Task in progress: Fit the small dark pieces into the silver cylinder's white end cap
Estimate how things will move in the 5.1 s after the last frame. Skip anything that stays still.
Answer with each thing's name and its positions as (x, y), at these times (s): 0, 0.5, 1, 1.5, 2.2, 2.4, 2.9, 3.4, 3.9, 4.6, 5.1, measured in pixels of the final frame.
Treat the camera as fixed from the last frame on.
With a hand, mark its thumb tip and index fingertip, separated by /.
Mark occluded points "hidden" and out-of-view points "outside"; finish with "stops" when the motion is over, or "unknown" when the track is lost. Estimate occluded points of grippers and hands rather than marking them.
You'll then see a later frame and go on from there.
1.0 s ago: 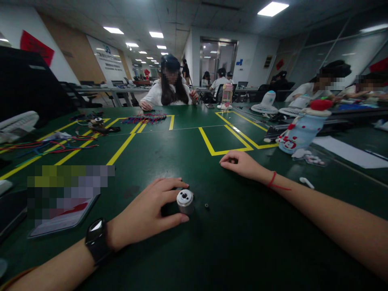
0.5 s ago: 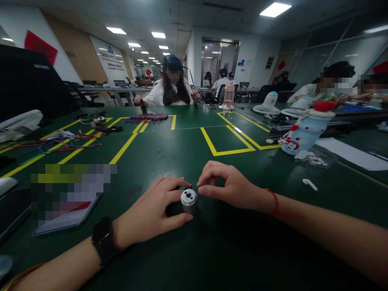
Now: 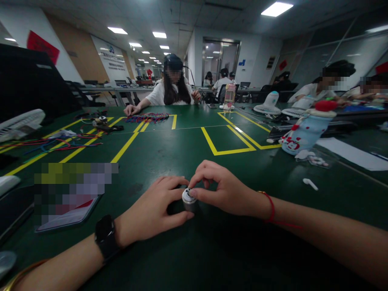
small dark metal nut: (189, 192) (191, 193) (191, 193) (189, 191) (207, 204) (210, 205) (210, 205) (210, 205) (190, 191) stops
right hand: (192, 195)/(190, 191) (220, 153)/(222, 155) (219, 157)/(219, 159) (192, 192)/(188, 189) (210, 208)/(208, 205) (211, 208)/(206, 203) (225, 151)/(223, 153) (215, 212)/(208, 201) (192, 192)/(189, 188) (223, 149)/(222, 157) (218, 158)/(218, 165)

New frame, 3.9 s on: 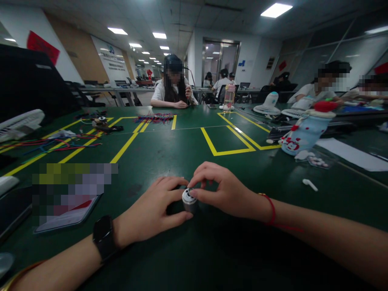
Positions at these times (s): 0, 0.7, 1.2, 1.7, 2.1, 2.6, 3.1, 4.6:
small dark metal nut: (190, 192) (191, 193) (191, 193) (191, 193) (201, 195) (206, 206) (191, 194) (191, 194)
right hand: (192, 193)/(189, 189) (223, 150)/(222, 158) (218, 159)/(218, 165) (195, 191)/(189, 188) (205, 198)/(202, 195) (212, 209)/(207, 207) (223, 157)/(223, 160) (210, 164)/(209, 167)

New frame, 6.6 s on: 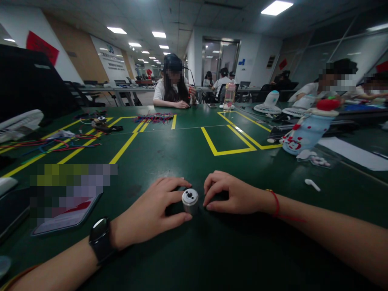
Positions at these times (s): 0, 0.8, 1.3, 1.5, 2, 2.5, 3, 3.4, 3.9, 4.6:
small dark metal nut: (206, 207) (209, 208) (209, 208) (204, 195) (190, 196) (190, 195) (191, 196) (191, 196) (189, 199) (204, 206)
right hand: (210, 211)/(207, 208) (227, 153)/(226, 156) (218, 211)/(210, 197) (206, 201)/(206, 197) (191, 201)/(191, 198) (193, 199)/(191, 195) (234, 146)/(232, 150) (231, 150)/(231, 154) (194, 213)/(181, 200) (208, 211)/(205, 207)

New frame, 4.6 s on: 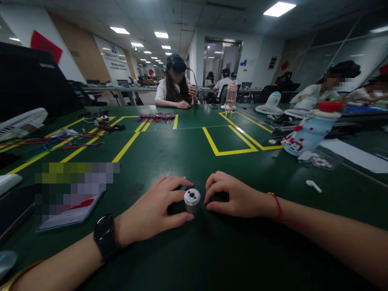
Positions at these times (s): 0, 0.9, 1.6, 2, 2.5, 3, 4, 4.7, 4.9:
small dark metal nut: (206, 205) (212, 207) (195, 186) (192, 196) (193, 195) (193, 195) (210, 206) stops
right hand: (211, 210)/(208, 206) (226, 157)/(225, 161) (199, 194)/(197, 187) (195, 202)/(190, 194) (231, 149)/(229, 154) (220, 161)/(220, 165) (214, 210)/(210, 206) (232, 150)/(231, 154) (227, 159)/(227, 161)

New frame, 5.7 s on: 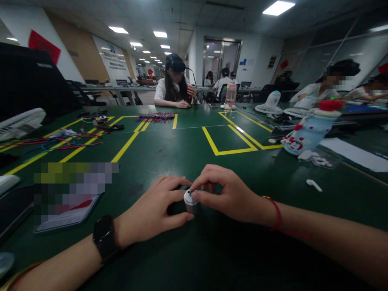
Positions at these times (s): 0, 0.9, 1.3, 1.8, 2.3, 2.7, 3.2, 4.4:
small dark metal nut: (191, 192) (193, 194) (193, 194) (198, 183) (207, 208) (210, 209) (210, 209) (191, 192)
right hand: (194, 197)/(192, 192) (216, 164)/(215, 167) (206, 180)/(204, 180) (202, 188)/(200, 186) (212, 212)/(207, 209) (216, 179)/(211, 177) (216, 175)/(213, 174) (193, 196)/(191, 192)

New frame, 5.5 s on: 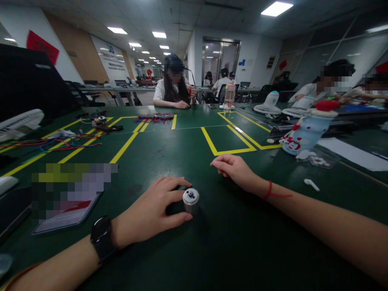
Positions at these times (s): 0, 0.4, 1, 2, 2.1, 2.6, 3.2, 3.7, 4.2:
small dark metal nut: (192, 194) (192, 194) (191, 193) (208, 210) (208, 210) (208, 210) (190, 193) stops
right hand: (213, 163)/(212, 167) (207, 173)/(206, 174) (193, 195)/(191, 192) (211, 192)/(206, 186) (217, 170)/(212, 171) (215, 214)/(208, 204) (191, 199)/(189, 193) (210, 166)/(208, 168) (219, 156)/(217, 159)

